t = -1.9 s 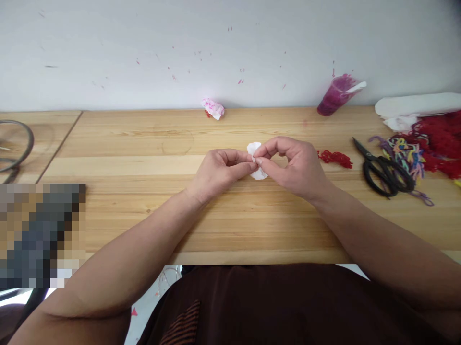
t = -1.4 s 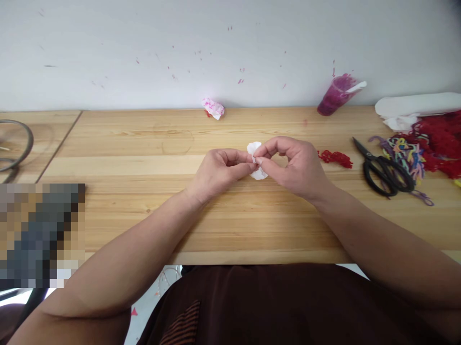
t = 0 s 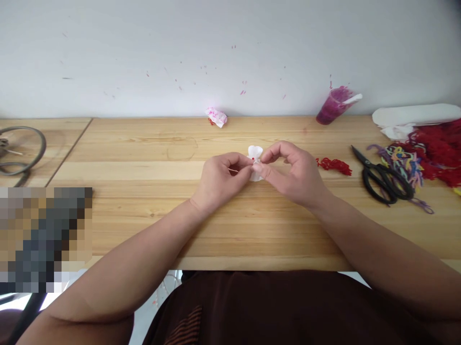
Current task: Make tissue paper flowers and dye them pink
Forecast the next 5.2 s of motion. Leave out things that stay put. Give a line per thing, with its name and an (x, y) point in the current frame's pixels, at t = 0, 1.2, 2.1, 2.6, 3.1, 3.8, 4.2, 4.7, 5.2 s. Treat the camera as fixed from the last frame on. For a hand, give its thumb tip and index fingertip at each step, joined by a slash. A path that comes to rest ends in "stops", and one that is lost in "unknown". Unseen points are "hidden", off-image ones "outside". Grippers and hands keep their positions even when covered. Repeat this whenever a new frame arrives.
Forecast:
left hand: (256, 169)/(255, 169) (254, 161)/(249, 164) (254, 163)/(245, 165) (254, 164)/(244, 166) (256, 161)/(242, 165) (257, 162)/(244, 160) (253, 163)/(242, 164) (256, 157)/(242, 162) (253, 158)/(237, 163)

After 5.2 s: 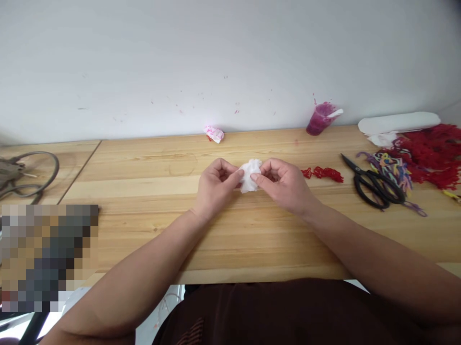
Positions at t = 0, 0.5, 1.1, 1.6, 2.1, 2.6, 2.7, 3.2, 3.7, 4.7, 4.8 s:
white tissue paper flower: (250, 175) (248, 175) (249, 177) (249, 173) (256, 169) (256, 170) (258, 170) (257, 169) (254, 170) (251, 167) (248, 166)
left hand: (248, 171)/(234, 176) (247, 170)/(237, 175) (251, 171)/(242, 175) (238, 160)/(236, 166) (249, 170)/(241, 165) (250, 166)/(248, 176) (250, 165)/(249, 177) (261, 179)/(253, 181) (258, 176)/(252, 184) (254, 176)/(253, 175) (253, 174)/(251, 174)
right hand: (251, 177)/(262, 181) (249, 183)/(257, 184) (249, 180)/(257, 184) (251, 177)/(257, 178) (260, 169)/(267, 165) (263, 169)/(266, 166) (263, 170)/(267, 168) (265, 167)/(268, 163) (266, 163)/(268, 159) (262, 174)/(258, 173) (263, 175)/(256, 174)

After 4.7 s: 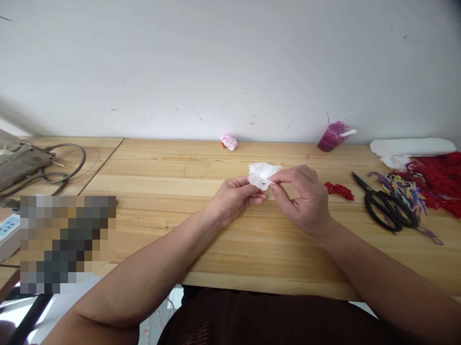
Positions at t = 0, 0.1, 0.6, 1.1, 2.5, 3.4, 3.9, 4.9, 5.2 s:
white tissue paper flower: (264, 176) (261, 176) (259, 174) (265, 182) (266, 181) (261, 176) (260, 175) (261, 187) (264, 190)
left hand: (266, 185)/(265, 184) (265, 183)/(263, 184) (261, 184)/(258, 189) (268, 186)/(266, 192) (262, 185)/(263, 193) (253, 185)/(260, 187) (257, 185)/(259, 187) (259, 194)/(254, 195) (261, 200)/(249, 203)
right hand: (274, 185)/(270, 183) (275, 185)/(269, 184) (277, 185)/(274, 171) (274, 173)/(275, 178) (257, 192)/(248, 190) (263, 195)/(270, 180) (259, 205)/(264, 192) (266, 210)/(271, 186) (282, 204)/(284, 179)

